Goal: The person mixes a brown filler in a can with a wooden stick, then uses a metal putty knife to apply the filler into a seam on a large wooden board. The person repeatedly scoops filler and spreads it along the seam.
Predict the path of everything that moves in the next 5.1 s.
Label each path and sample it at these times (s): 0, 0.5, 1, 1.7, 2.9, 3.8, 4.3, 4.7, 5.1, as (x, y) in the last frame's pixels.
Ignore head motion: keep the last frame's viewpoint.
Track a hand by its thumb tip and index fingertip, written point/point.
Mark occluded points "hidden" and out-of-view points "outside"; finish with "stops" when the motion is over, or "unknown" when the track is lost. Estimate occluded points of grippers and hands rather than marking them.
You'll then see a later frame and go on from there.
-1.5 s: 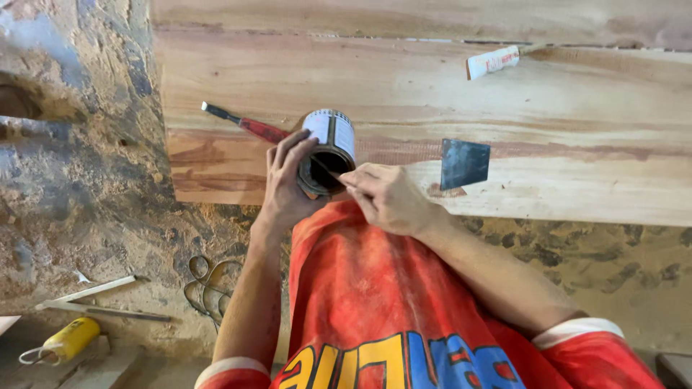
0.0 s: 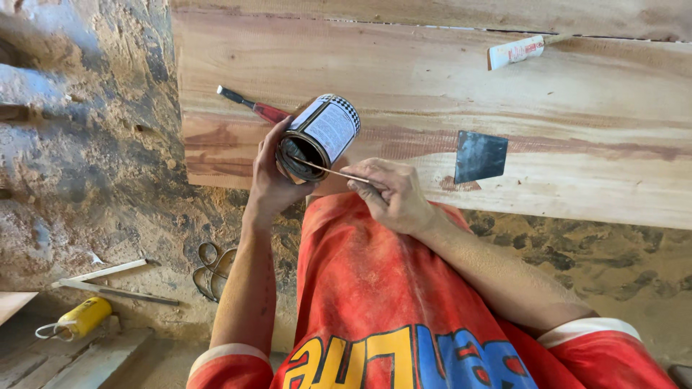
open metal filler can with red and white label: (319, 137) (313, 134) (310, 126) (299, 115) (305, 136) (288, 129) (287, 126) (290, 122) (292, 121)
flat wooden stirring stick: (335, 173) (329, 175) (338, 167) (318, 149) (347, 178) (332, 160) (337, 158) (329, 143) (330, 138)
left hand: (316, 179)/(287, 119) (322, 171)/(274, 121) (327, 158)/(271, 114) (319, 141)/(267, 104) (291, 176)/(290, 127) (303, 162)/(259, 115) (295, 164)/(258, 109) (299, 155)/(261, 98) (309, 147)/(262, 99)
right hand: (355, 182)/(345, 171) (339, 183)/(330, 171) (357, 176)/(350, 166) (333, 159)/(326, 145) (381, 181)/(355, 175) (349, 166)/(338, 157) (363, 165)/(350, 158) (359, 151)/(351, 144) (351, 151)/(344, 138)

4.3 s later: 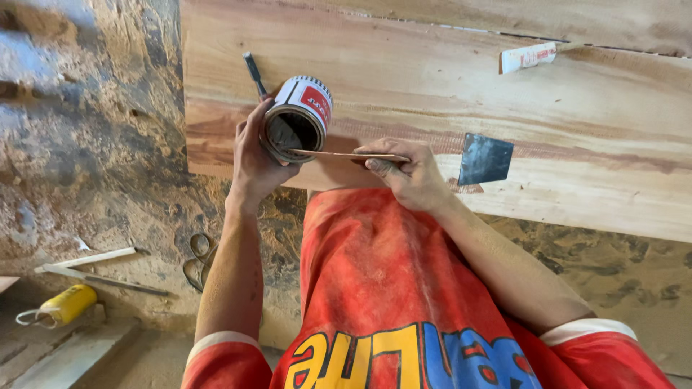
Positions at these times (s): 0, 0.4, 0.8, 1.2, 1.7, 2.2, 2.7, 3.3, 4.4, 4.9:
open metal filler can with red and white label: (297, 119) (300, 115) (303, 114) (300, 115) (298, 116) (318, 114) (319, 96) stops
flat wooden stirring stick: (346, 155) (337, 139) (339, 134) (342, 145) (326, 148) (345, 134) (356, 130) (339, 117) (399, 133) (417, 96)
small dark metal putty scraper: hidden hidden hidden hidden hidden hidden hidden (308, 197) (273, 146) (302, 137)
left hand: (300, 159)/(268, 100) (305, 150)/(271, 89) (316, 141)/(272, 91) (313, 148)/(267, 95) (311, 147)/(265, 100) (340, 138)/(285, 101) (329, 151)/(276, 112) (310, 204)/(309, 158) (277, 149)/(270, 135) (308, 147)/(293, 100)
right hand: (371, 163)/(359, 155) (368, 148)/(359, 141) (360, 148)/(353, 135) (366, 155)/(358, 143) (338, 156)/(331, 144) (353, 146)/(347, 129) (391, 184)/(392, 155) (358, 107)/(363, 129) (433, 164)/(427, 160) (450, 141)/(443, 120)

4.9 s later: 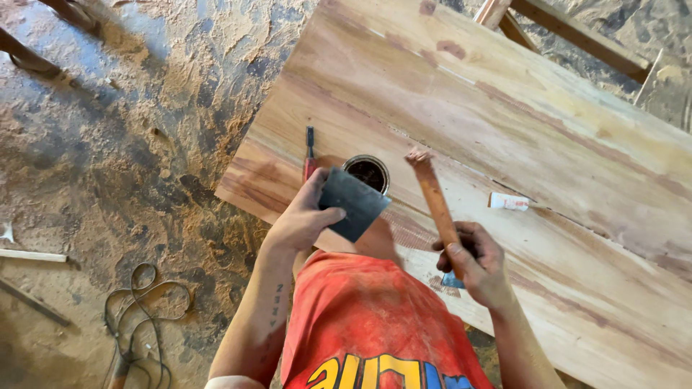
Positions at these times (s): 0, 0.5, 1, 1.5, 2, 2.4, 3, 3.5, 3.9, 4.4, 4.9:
flat wooden stirring stick: (436, 205) (516, 244) (517, 254) (553, 278) (583, 354) (569, 339) (546, 280) (521, 241) (504, 223) (516, 245) (532, 243)
large blue-grey metal putty scraper: (452, 280) (452, 280) (452, 280) (452, 280) (483, 280) (394, 268) (419, 242) (462, 198) (461, 185) (446, 196) (463, 198)
small dark metal putty scraper: (353, 203) (338, 165) (283, 179) (308, 185) stops
left hand: (343, 214)/(344, 176) (320, 168)/(315, 158) (265, 185)/(268, 181) (315, 218)/(312, 214) (443, 297)/(465, 266) (363, 277)/(374, 251) (377, 262)/(375, 255) (421, 178)/(436, 166) (432, 161)/(444, 154) (429, 176)/(448, 171) (442, 182)/(469, 179)
right hand: (453, 246)/(448, 229) (510, 278)/(509, 261) (506, 286)/(506, 268) (534, 307)/(537, 292) (556, 379)/(560, 364) (548, 363)/(551, 349) (538, 312)/(536, 287) (510, 289)/(523, 259) (513, 276)/(521, 244) (548, 315)/(548, 277) (557, 304)/(559, 265)

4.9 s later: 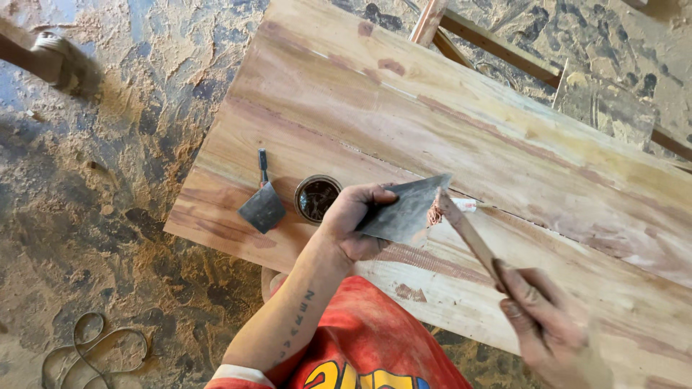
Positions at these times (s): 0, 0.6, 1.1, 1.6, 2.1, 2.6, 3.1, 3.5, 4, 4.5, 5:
open metal filler can with red and white label: (318, 199) (318, 199) (318, 199) (318, 199) (318, 199) (318, 199) (318, 199) (318, 199) (318, 199) (318, 199) (358, 187)
flat wooden stirring stick: (476, 244) (457, 252) (467, 249) (477, 254) (481, 263) (446, 236) (447, 251) (438, 245) (438, 252) (408, 244) (405, 210)
large blue-grey metal putty scraper: (407, 210) (401, 213) (407, 218) (401, 212) (392, 204) (399, 216) (389, 214) (387, 216) (259, 176) (303, 161) (358, 139)
left hand: (390, 194)/(415, 189) (383, 201)/(405, 195) (390, 206)/(416, 204) (386, 202)/(403, 201) (375, 195)/(394, 193) (385, 204)/(410, 196) (372, 203)/(394, 195) (367, 200)/(381, 196) (239, 189)/(246, 181) (303, 177)/(308, 169) (357, 144)/(356, 142)
right hand: (505, 299)/(502, 262) (486, 310)/(482, 274) (493, 311)/(493, 274) (498, 318)/(500, 281) (491, 314)/(511, 271) (454, 265)/(466, 225) (471, 292)/(472, 246) (448, 283)/(458, 238) (439, 306)/(440, 272) (432, 281)/(433, 261) (428, 233)/(432, 219)

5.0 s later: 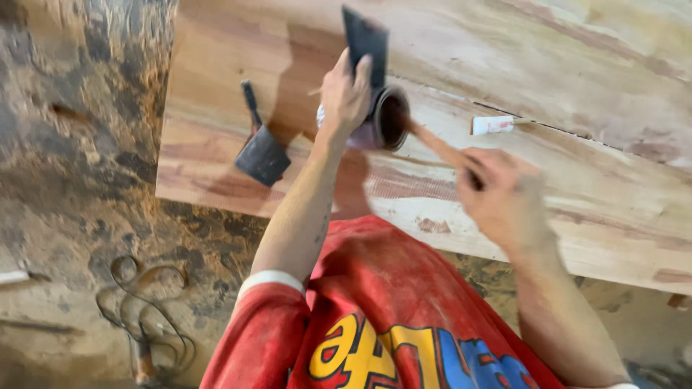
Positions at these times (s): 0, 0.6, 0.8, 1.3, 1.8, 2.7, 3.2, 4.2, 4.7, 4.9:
open metal filler can with red and white label: (373, 119) (382, 117) (384, 122) (382, 125) (380, 133) (369, 148) (345, 143) (338, 140) (342, 120) (347, 107)
flat wooden stirring stick: (435, 144) (396, 120) (380, 130) (378, 131) (375, 136) (353, 154) (331, 156) (344, 141) (352, 140) (361, 145)
large blue-grey metal putty scraper: (367, 45) (333, 54) (338, 54) (344, 55) (352, 62) (351, 75) (313, 68) (260, 74) (292, 46) (307, 27)
left hand: (364, 52)/(362, 48) (334, 59)/(335, 53) (336, 59)/(340, 53) (338, 57)/(343, 63) (347, 66)/(349, 71) (338, 78)/(346, 83) (303, 68)/(312, 70) (255, 92)/(268, 80) (291, 65)/(293, 48) (304, 32)/(311, 29)
right hand: (463, 172)/(469, 154) (416, 163)/(411, 137) (388, 167)/(390, 137) (382, 159)/(382, 140) (384, 161)/(381, 142) (368, 176)/(366, 172) (345, 172)/(339, 163) (365, 176)/(362, 153) (369, 168)/(369, 156) (373, 169)/(376, 155)

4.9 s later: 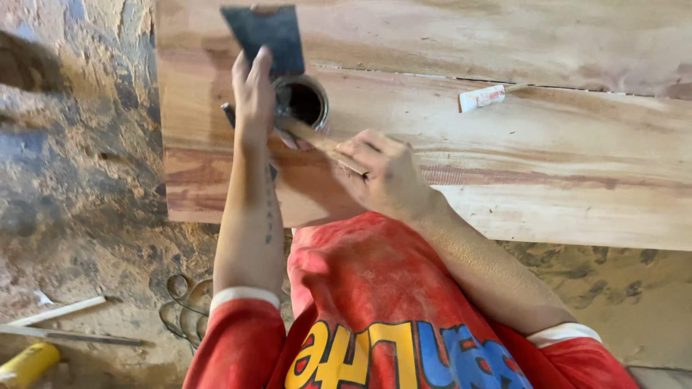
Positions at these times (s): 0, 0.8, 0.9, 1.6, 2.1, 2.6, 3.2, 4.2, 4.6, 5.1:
open metal filler can with red and white label: (301, 109) (305, 109) (310, 110) (301, 127) (309, 142) (302, 150) (303, 156) (312, 162) stops
flat wooden stirring stick: (322, 144) (309, 111) (314, 120) (304, 134) (314, 139) (316, 149) (321, 159) (331, 165) (337, 166) (343, 167)
large blue-grey metal putty scraper: (266, 38) (293, 30) (299, 35) (278, 58) (273, 82) (252, 100) (253, 110) (266, 119) (263, 121) (258, 124)
left hand: (263, 43)/(272, 39) (284, 34)/(294, 32) (289, 42)/(297, 40) (272, 68)/(285, 64) (268, 101)/(274, 92) (252, 125)/(252, 111) (251, 136)/(255, 122) (261, 145)/(262, 130) (256, 148)/(256, 130) (255, 150)/(258, 132)
right hand: (340, 165)/(339, 151) (331, 137)/(321, 121) (325, 142)/(318, 128) (320, 162)/(311, 153) (329, 138)/(330, 133) (338, 144)/(337, 140) (346, 159)/(345, 154) (354, 159)/(352, 154) (360, 158)/(356, 159) (375, 157)/(369, 157)

